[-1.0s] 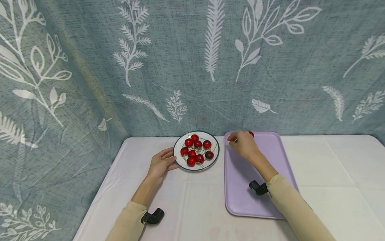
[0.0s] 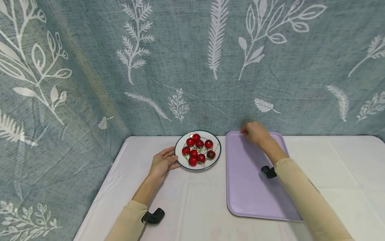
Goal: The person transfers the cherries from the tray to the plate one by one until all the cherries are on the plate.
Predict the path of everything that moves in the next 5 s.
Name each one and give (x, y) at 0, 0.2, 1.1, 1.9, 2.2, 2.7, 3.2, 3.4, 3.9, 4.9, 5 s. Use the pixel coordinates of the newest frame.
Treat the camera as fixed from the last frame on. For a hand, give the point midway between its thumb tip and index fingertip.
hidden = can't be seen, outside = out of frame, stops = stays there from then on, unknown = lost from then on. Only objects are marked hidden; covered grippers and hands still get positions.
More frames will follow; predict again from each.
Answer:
red cherry: hidden hidden hidden hidden hidden hidden (254, 138) (255, 133) (247, 139) (214, 137) (212, 137)
right hand: (234, 133) (237, 135) (237, 136) (243, 137) (243, 138) (245, 141) (241, 140) (239, 136) (232, 128) (213, 127) (211, 128)

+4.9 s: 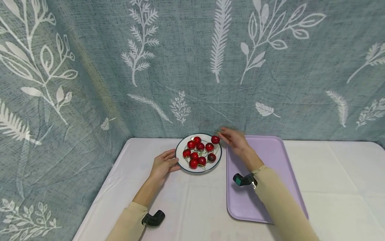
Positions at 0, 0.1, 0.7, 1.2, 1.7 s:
red cherry: (215, 140) (213, 140) (212, 141) (204, 142) (204, 142)
right hand: (214, 130) (212, 131) (210, 135) (203, 138) (205, 141)

